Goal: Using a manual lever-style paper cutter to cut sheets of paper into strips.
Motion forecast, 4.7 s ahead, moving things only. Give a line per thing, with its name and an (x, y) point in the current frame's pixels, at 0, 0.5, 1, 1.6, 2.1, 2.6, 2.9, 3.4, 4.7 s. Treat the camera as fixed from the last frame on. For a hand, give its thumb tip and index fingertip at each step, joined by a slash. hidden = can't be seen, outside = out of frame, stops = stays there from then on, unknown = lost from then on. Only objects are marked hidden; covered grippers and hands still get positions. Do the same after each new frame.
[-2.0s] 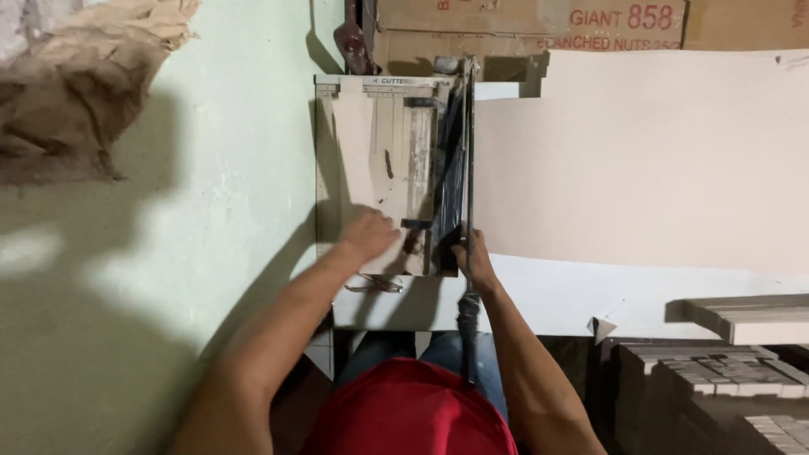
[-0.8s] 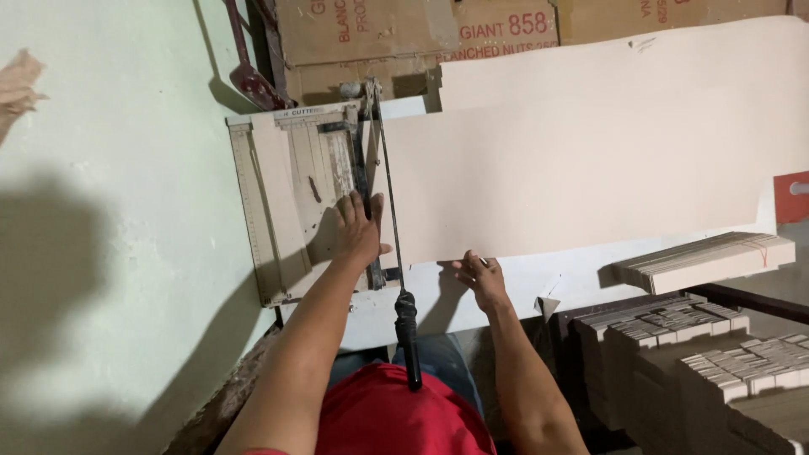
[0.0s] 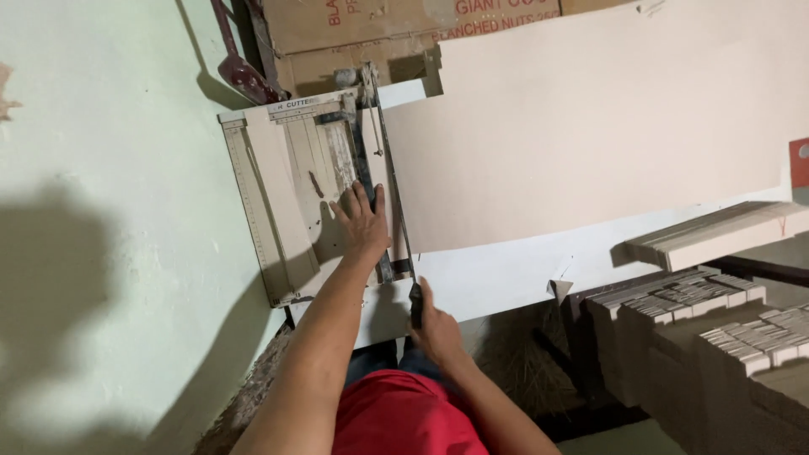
long beige paper sheet: (582, 158) (595, 151) (564, 154) (560, 148) (573, 154) (581, 158) (563, 163) (555, 149) (574, 167)
beige paper strip: (379, 171) (314, 191) (276, 186) (276, 186) (276, 186) hidden hidden hidden hidden
beige paper strip: hidden hidden hidden hidden (387, 184) (271, 200) (269, 197) (269, 197) hidden
left hand: (389, 242)/(379, 187) (350, 257)/(354, 260) (368, 231)/(362, 201) (381, 236)/(374, 182) (401, 235)/(397, 225) (314, 252)/(313, 236) (372, 237)/(366, 204) (399, 249)/(374, 194) (319, 217)/(263, 186)
right hand: (409, 318)/(423, 276) (484, 238)/(489, 244) (462, 240)/(458, 252) (399, 326)/(422, 275) (428, 298)/(435, 270) (499, 235)/(501, 245) (468, 247)/(466, 256) (406, 308)/(422, 269) (492, 247)/(493, 258)

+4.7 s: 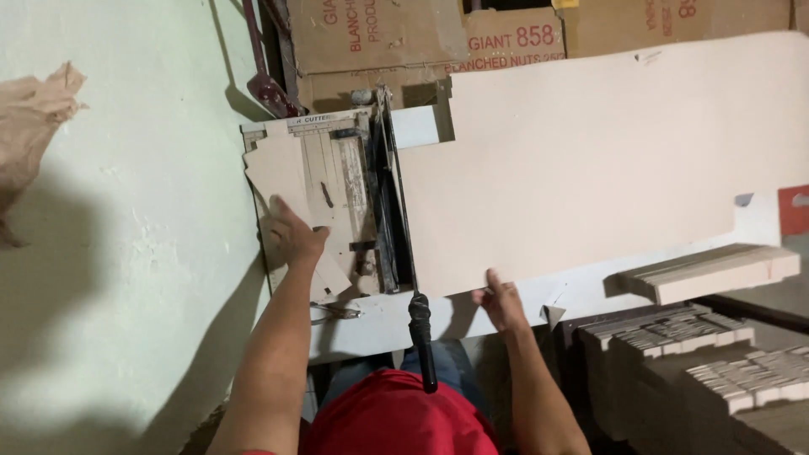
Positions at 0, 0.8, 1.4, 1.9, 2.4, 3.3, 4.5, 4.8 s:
long beige paper sheet: (566, 202) (543, 188) (540, 175) (548, 190) (551, 182) (532, 191) (545, 192) (549, 193)
beige paper strip: hidden hidden (381, 190) (388, 208) (294, 204) (285, 207) hidden hidden
beige paper strip: hidden hidden hidden hidden hidden hidden (373, 211) (291, 208)
left hand: (324, 231)/(275, 199) (390, 257)/(379, 206) (390, 254)/(382, 205) (411, 259)/(412, 251) (319, 258)/(322, 258) (400, 267)/(386, 214) (395, 276)/(386, 278) (323, 272)/(320, 268)
right hand: (486, 272)/(486, 284) (422, 290)/(429, 278) (419, 333)/(424, 294) (432, 283)/(428, 271) (415, 279)/(413, 263) (462, 260)/(457, 271) (456, 278)/(455, 283) (494, 259)/(490, 269)

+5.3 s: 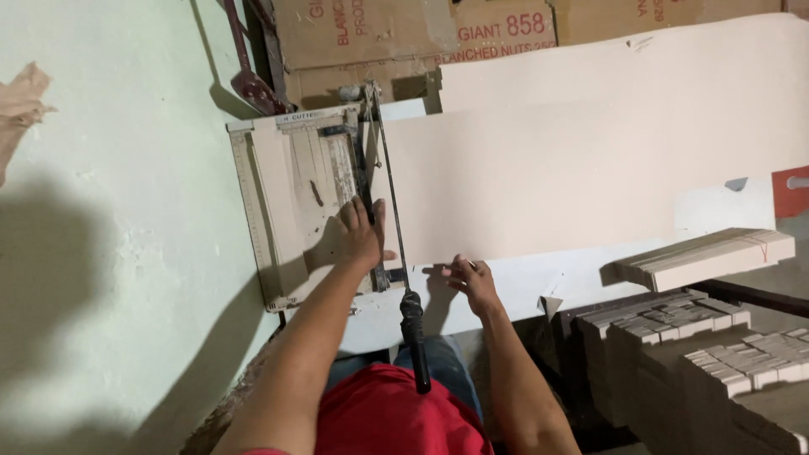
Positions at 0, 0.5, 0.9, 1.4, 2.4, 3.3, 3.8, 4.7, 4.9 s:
long beige paper sheet: (533, 181) (527, 179) (528, 186) (535, 184) (514, 181) (523, 185) (523, 185) (503, 185) (500, 182)
beige paper strip: hidden hidden (378, 188) (375, 197) (287, 198) (287, 198) hidden hidden hidden
beige paper strip: hidden hidden hidden hidden hidden (380, 201) (284, 201) (282, 190) (282, 190)
left hand: (398, 255)/(378, 204) (382, 257)/(375, 204) (385, 255)/(375, 203) (394, 262)/(389, 260) (387, 261)/(370, 211) (401, 255)/(401, 241) (308, 264)/(307, 261) (341, 230)/(312, 204) (399, 254)/(381, 201)
right hand: (457, 255)/(452, 266) (401, 331)/(418, 292) (409, 325)/(420, 288) (444, 275)/(456, 268) (456, 253)/(449, 272) (418, 314)/(429, 284) (478, 258)/(489, 265) (465, 254)/(462, 259) (462, 252)/(458, 263)

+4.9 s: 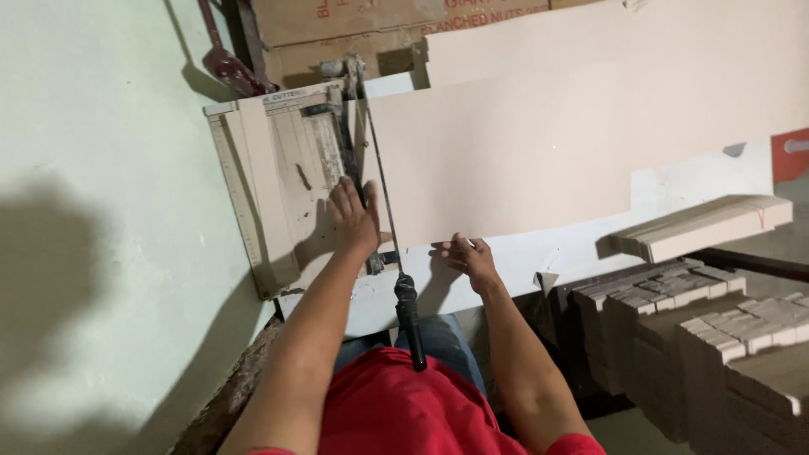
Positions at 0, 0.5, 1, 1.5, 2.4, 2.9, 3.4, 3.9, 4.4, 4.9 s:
long beige paper sheet: (490, 157) (501, 159) (513, 152) (510, 171) (487, 157) (493, 156) (493, 162) (498, 157) (647, 147) (646, 158)
beige paper strip: hidden hidden (374, 172) (263, 183) (251, 193) (251, 193) (251, 193) hidden hidden hidden
beige paper strip: hidden hidden hidden hidden hidden (367, 166) (321, 193) (268, 194) hidden hidden
left hand: (391, 235)/(369, 181) (377, 236)/(363, 187) (387, 237)/(392, 213) (290, 249)/(296, 252) (380, 239)/(357, 195) (377, 238)/(366, 186) (360, 267)/(364, 263) (304, 214)/(247, 189) (287, 218)/(249, 194) (322, 272)/(280, 247)
right hand: (455, 231)/(452, 242) (393, 317)/(410, 270) (406, 302)/(422, 266) (474, 237)/(476, 249) (415, 256)/(418, 255) (399, 304)/(410, 264) (422, 283)/(424, 267) (498, 233)/(502, 241) (709, 236)/(709, 230) (744, 83)/(744, 85)

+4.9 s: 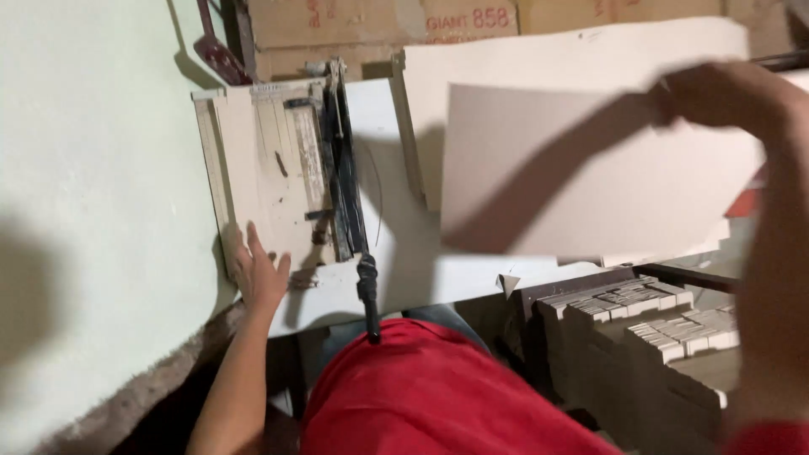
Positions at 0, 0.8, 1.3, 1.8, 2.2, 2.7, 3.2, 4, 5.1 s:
long beige paper sheet: (594, 171) (530, 155) (472, 185) (454, 182) (446, 157) (445, 155) (449, 151) (459, 170) (453, 159)
beige paper strip: hidden hidden hidden hidden hidden hidden (341, 161) (247, 164) (246, 161)
left hand: (288, 253)/(249, 226) (304, 311)/(284, 298) (315, 315)/(309, 295) (325, 267)/(321, 249) (347, 218)/(337, 180) (346, 220)/(337, 174) (343, 220)/(340, 176) (282, 223)/(282, 208) (347, 223)/(337, 174)
right hand: (664, 102)/(665, 104) (495, 212)/(498, 220) (437, 250)/(444, 254) (422, 250)/(426, 255) (410, 230)/(409, 234) (350, 273)/(374, 242) (351, 293)/(379, 253) (431, 235)/(436, 244) (368, 295)/(377, 256)

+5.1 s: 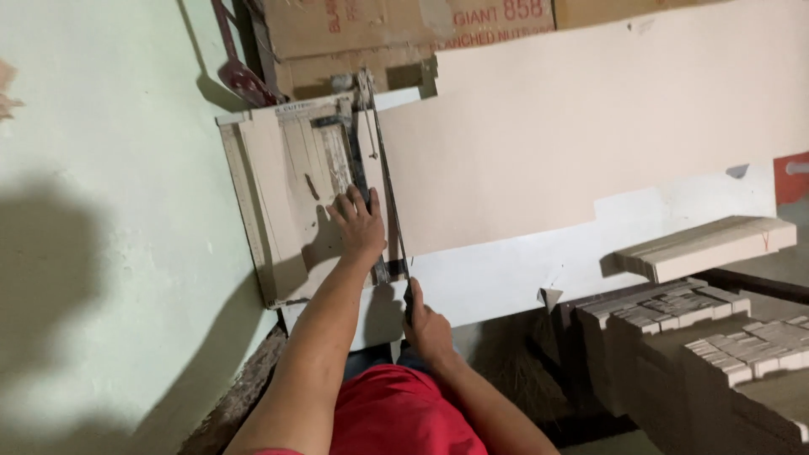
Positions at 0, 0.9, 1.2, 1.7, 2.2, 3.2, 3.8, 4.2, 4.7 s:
long beige paper sheet: (490, 167) (488, 167) (486, 186) (473, 167) (481, 163) (482, 166) (479, 167) (463, 173) (462, 171)
beige paper strip: (375, 177) (292, 182) (262, 196) (259, 193) (259, 193) hidden hidden hidden hidden
beige paper strip: hidden hidden hidden hidden (375, 173) (314, 198) (262, 195) stops
left hand: (381, 240)/(369, 189) (326, 250)/(327, 256) (298, 256)/(302, 244) (387, 240)/(371, 190) (385, 241)/(372, 189) (352, 264)/(354, 265) (314, 249)/(313, 237) (379, 241)/(368, 204) (395, 252)/(370, 193)
right hand: (409, 315)/(416, 275) (474, 233)/(480, 241) (471, 255)/(473, 264) (441, 244)/(442, 255) (406, 312)/(416, 274) (398, 266)/(403, 252) (480, 232)/(482, 240) (450, 248)/(449, 250) (387, 320)/(413, 273)

